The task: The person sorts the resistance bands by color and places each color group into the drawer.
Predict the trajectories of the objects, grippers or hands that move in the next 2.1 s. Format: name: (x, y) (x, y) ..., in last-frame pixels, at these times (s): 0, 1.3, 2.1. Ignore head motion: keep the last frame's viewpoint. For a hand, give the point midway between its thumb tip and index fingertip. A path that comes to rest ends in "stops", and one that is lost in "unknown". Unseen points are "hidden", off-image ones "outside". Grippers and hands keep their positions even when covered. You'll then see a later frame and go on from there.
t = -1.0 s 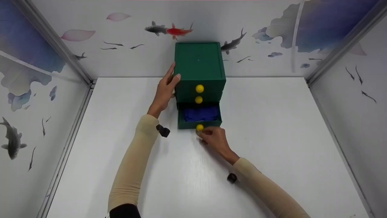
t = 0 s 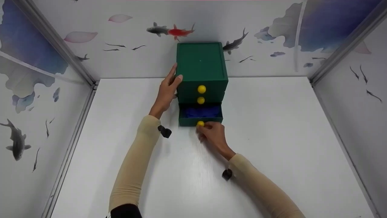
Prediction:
green drawer with yellow knob: (201, 117) (200, 109) (200, 107)
right hand: (201, 128) (201, 115) (201, 113)

